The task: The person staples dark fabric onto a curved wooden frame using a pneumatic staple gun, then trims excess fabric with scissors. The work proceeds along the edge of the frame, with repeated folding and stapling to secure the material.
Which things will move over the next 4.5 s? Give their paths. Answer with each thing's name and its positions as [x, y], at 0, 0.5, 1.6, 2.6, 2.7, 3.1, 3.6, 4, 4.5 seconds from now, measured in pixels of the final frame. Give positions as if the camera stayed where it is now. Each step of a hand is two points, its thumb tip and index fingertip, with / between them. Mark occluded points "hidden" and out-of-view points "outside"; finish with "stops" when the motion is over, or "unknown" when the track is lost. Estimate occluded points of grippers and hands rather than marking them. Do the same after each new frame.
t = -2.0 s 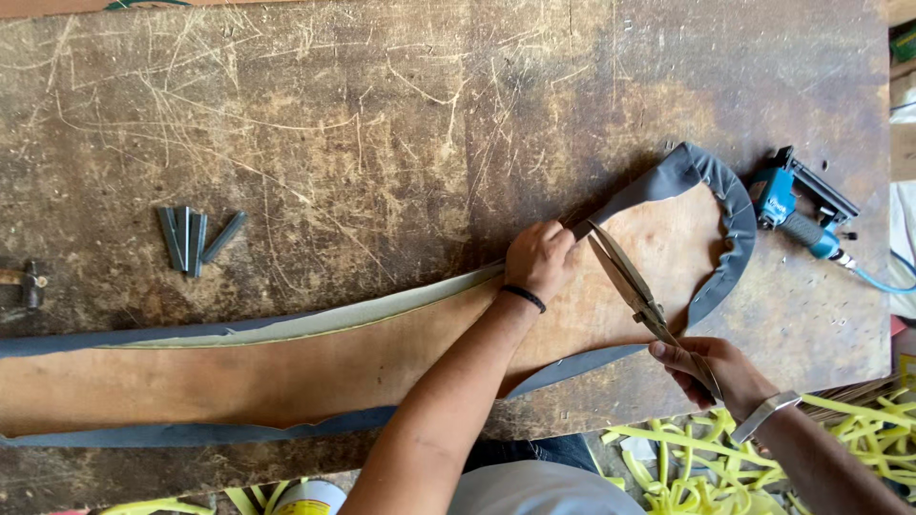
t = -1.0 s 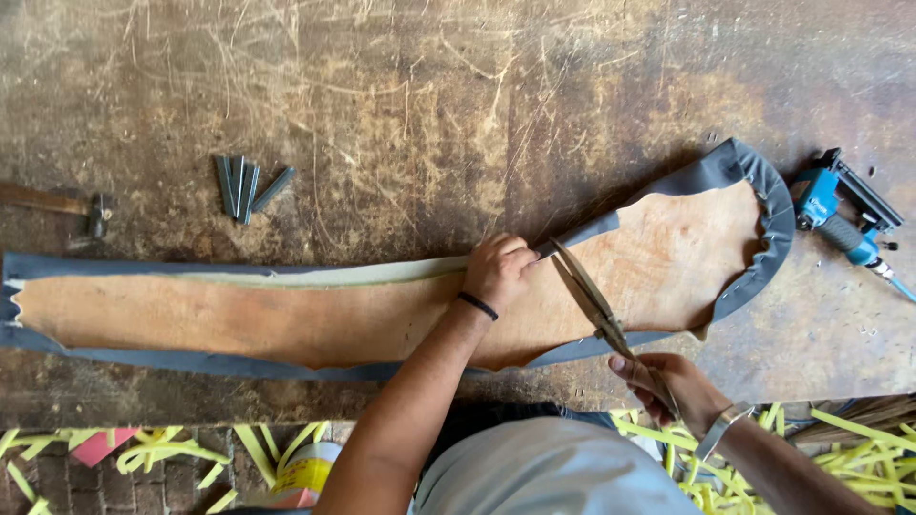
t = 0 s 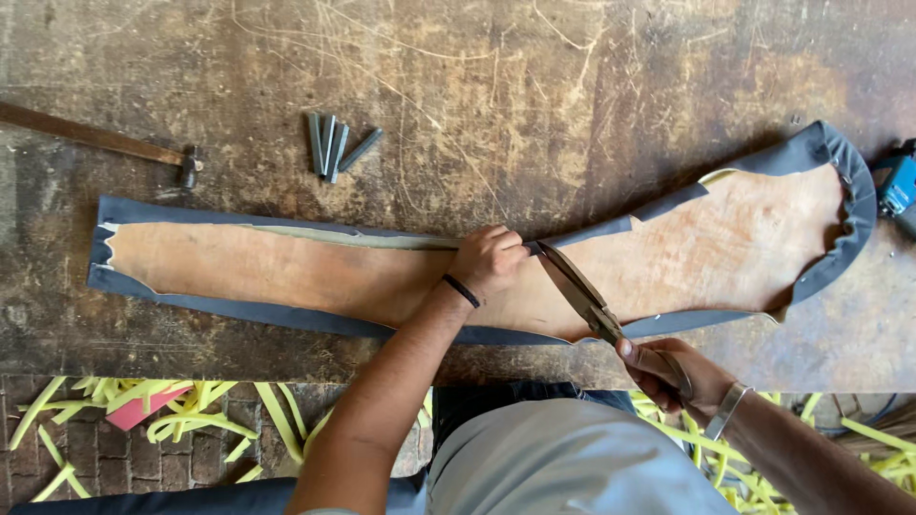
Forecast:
curved wooden frame with dark fabric: [501, 298] [493, 270] [503, 263] [487, 249] [490, 246] [473, 244] [476, 245] [511, 248] [547, 255]
large metal scissors: [604, 323] [604, 357] [439, 319] [322, 327] [320, 323] [285, 304] [527, 319] [743, 333] [806, 283]
left hand: [515, 248]/[519, 252] [502, 209]/[508, 212] [390, 235]/[398, 243] [306, 220]/[297, 212] [298, 200]/[301, 203] [288, 225]/[288, 229] [277, 225]/[272, 219] [519, 198]/[509, 169] [576, 161]/[567, 162]
right hand: [621, 342]/[650, 378] [627, 383]/[641, 425] [472, 334]/[505, 364] [383, 320]/[407, 363] [381, 320]/[402, 361] [344, 308]/[377, 338] [536, 360]/[563, 380] [695, 352]/[698, 376] [715, 304]/[737, 284]

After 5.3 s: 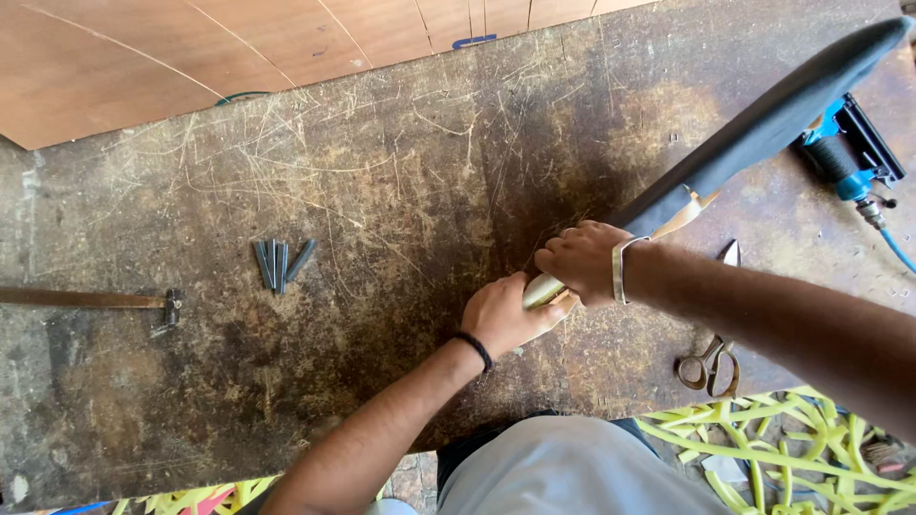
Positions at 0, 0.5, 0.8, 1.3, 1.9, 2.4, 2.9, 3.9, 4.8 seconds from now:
curved wooden frame with dark fabric: [544, 293] [531, 304] [535, 292] [551, 277] [576, 277] [584, 274] [611, 262] [610, 235] [608, 239]
blue pneumatic staple gun: [844, 150] [844, 150] [844, 150] [844, 150] [844, 150] [844, 150] [844, 150] [844, 150] [754, 251]
left hand: [559, 311]/[536, 296] [525, 296]/[513, 297] [521, 270]/[529, 271] [557, 274]/[554, 220] [573, 275]/[576, 221] [581, 284]/[582, 231] [653, 272]/[680, 223] [592, 271]/[587, 213] [588, 271]/[579, 212]
right hand: [579, 297]/[554, 267] [551, 295]/[541, 281] [544, 286]/[538, 283] [569, 277]/[566, 276] [617, 250]/[591, 248] [638, 249]/[620, 253] [641, 262]/[629, 238] [647, 235]/[651, 225] [743, 266]/[733, 220]

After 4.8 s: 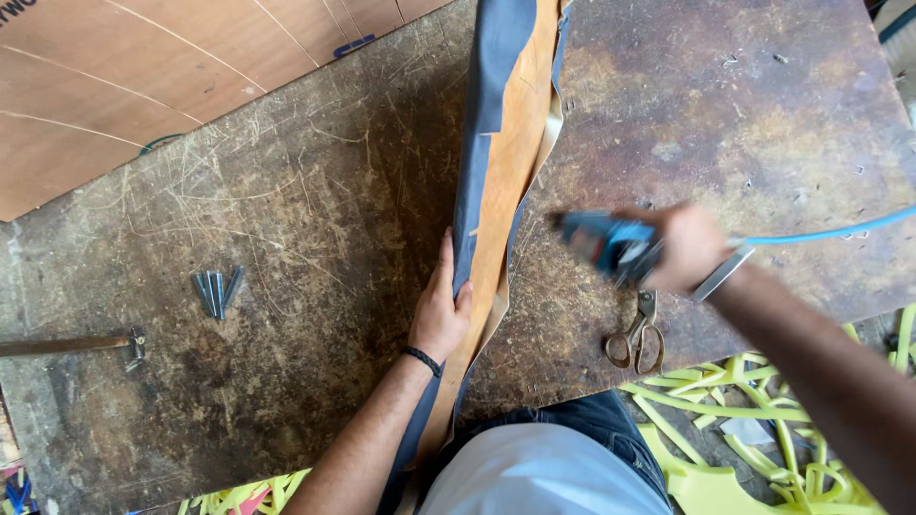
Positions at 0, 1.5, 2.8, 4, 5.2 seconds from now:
curved wooden frame with dark fabric: [484, 250] [484, 295] [505, 240] [506, 217] [515, 245]
blue pneumatic staple gun: [618, 246] [533, 358] [578, 278] [578, 278] [595, 196]
left hand: [472, 285]/[444, 230] [476, 334]/[454, 275] [488, 224]/[485, 181] [513, 176]/[485, 126] [525, 203]/[493, 134]
right hand: [639, 256]/[623, 207] [538, 379]/[526, 335] [559, 166]/[539, 175] [534, 141]/[523, 158] [602, 220]/[592, 184]

